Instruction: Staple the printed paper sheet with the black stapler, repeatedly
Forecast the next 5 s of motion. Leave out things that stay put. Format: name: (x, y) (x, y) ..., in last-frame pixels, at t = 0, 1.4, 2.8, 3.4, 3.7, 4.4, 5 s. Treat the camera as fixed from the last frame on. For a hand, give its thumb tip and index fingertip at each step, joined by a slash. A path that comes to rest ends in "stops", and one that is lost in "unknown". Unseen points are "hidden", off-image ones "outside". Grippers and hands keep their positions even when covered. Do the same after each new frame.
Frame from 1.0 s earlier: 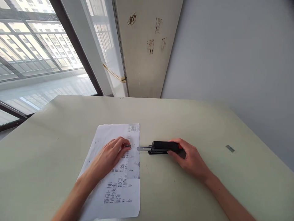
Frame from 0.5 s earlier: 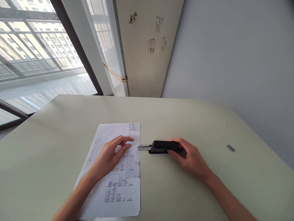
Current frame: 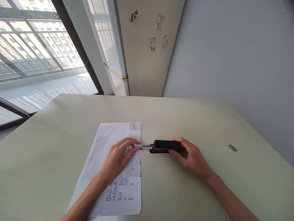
black stapler: (167, 146) (165, 156) (166, 153) (171, 146) (172, 147) (170, 147) (165, 147)
printed paper sheet: (114, 169) (114, 169) (115, 167) (116, 185) (123, 196) (118, 201) (118, 201)
strip of staples: (138, 146) (151, 164) hidden hidden hidden hidden hidden
left hand: (138, 147)/(140, 145) (148, 165)/(148, 165) (130, 135)/(129, 131) (127, 134)/(124, 136) (133, 142)/(129, 144) (153, 168)/(153, 149) (155, 174)/(158, 154)
right hand: (171, 149)/(169, 144) (170, 158)/(167, 150) (166, 156)/(167, 151) (171, 149)/(173, 143) (170, 150)/(173, 143) (169, 141)/(166, 138) (161, 132)/(160, 139)

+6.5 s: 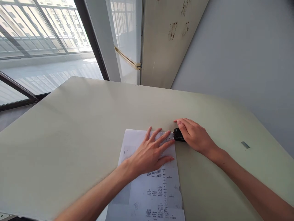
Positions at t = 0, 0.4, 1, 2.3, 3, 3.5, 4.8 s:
black stapler: (181, 135) (180, 136) (182, 136) (178, 137) (196, 135) (182, 135) (188, 132)
printed paper sheet: (148, 177) (148, 177) (148, 178) (147, 180) (147, 180) (144, 176) (149, 166)
left hand: (174, 160)/(176, 143) (174, 160)/(176, 143) (175, 160)/(176, 142) (175, 159)/(177, 142) (169, 161)/(172, 144) (164, 157)/(169, 139) (149, 127)/(145, 130)
right hand: (180, 122)/(174, 126) (180, 122)/(174, 127) (181, 122)/(174, 126) (171, 120)/(167, 120) (163, 120)/(163, 115) (178, 120)/(171, 121) (196, 134)/(191, 129)

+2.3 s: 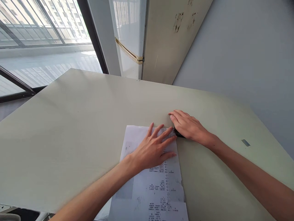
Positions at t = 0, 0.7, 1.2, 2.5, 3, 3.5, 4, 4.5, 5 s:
black stapler: (180, 133) (198, 131) (185, 131) (191, 128) (193, 126) stops
printed paper sheet: (149, 174) (149, 175) (146, 171) (151, 161) (156, 163) (162, 165) (222, 151) (236, 146) (236, 146)
left hand: (176, 155)/(178, 138) (170, 156)/(173, 139) (165, 153)/(171, 135) (151, 122)/(146, 126) (152, 124)/(148, 127) (157, 127)/(153, 131) (156, 127)/(156, 133) (164, 139)/(161, 142) (164, 139)/(163, 141)
right hand: (173, 116)/(168, 116) (165, 116)/(164, 111) (180, 116)/(173, 117) (198, 131)/(193, 125) (197, 147)/(193, 143) (191, 151)/(190, 154) (243, 122)/(239, 124) (245, 121)/(245, 117) (198, 138)/(196, 126)

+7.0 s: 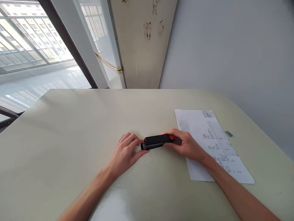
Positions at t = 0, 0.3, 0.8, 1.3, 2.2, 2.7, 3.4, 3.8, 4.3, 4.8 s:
black stapler: (158, 141) (156, 142) (156, 144) (156, 145) (145, 153) (149, 146) (152, 143) (152, 144) (150, 130) (121, 116)
strip of staples: hidden hidden hidden (134, 151) (121, 141) (115, 134) hidden hidden (113, 138) (118, 140)
left hand: (147, 151)/(144, 146) (145, 153)/(143, 144) (92, 124)/(106, 134) (123, 129)/(127, 132) (124, 130)/(137, 130) (114, 128)/(118, 127) (133, 133)/(134, 140) (131, 132)/(131, 138) (113, 127)/(117, 131) (117, 127)/(125, 131)
right hand: (165, 143)/(161, 138) (171, 134)/(161, 132) (170, 136)/(161, 134) (163, 147)/(160, 138) (153, 147)/(145, 150) (158, 148)/(156, 141) (160, 147)/(158, 139) (159, 148)/(157, 140) (152, 132)/(153, 127) (124, 118)/(122, 111)

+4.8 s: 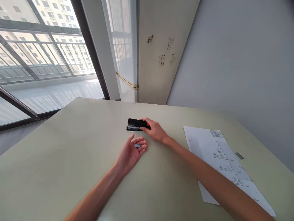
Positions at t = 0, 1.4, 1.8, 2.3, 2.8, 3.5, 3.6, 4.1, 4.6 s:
strip of staples: (137, 145) (252, 161) (251, 162) stops
left hand: (136, 134)/(143, 138) (148, 138)/(151, 141) (148, 139)/(149, 143) (149, 141)/(145, 146) stops
right hand: (141, 127)/(139, 121) (251, 163)/(251, 163) (244, 169)/(242, 165) (208, 177)/(207, 182) (205, 173)/(207, 183) (214, 167)/(214, 178) (225, 161)/(224, 168) (250, 151)/(247, 150) (240, 153)/(241, 152)

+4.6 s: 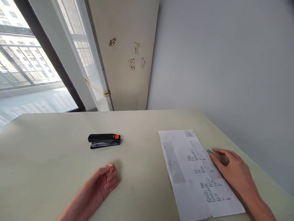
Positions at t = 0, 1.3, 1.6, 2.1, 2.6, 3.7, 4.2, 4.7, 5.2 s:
black stapler: (105, 141) (105, 141) (105, 141) (105, 141) (107, 139) (158, 164) (157, 166) stops
printed paper sheet: (195, 172) (151, 186) (122, 201) (98, 209) (100, 204) stops
strip of staples: (210, 152) (169, 162) (144, 177) (121, 184) stops
left hand: (114, 167)/(109, 177) (113, 168)/(110, 181) (118, 177)/(117, 171) (103, 158)/(102, 147) (107, 140)/(104, 135) (159, 167)/(156, 162) (125, 153)/(127, 155) (120, 156)/(121, 158) (143, 174)/(143, 166)
right hand: (212, 154)/(214, 153) (167, 168)/(168, 156) (141, 186)/(138, 171) (146, 165)/(143, 163) (146, 169)/(141, 169) (169, 148)/(163, 148) (171, 150)/(163, 150) (170, 152)/(162, 151) (160, 160)/(156, 159)

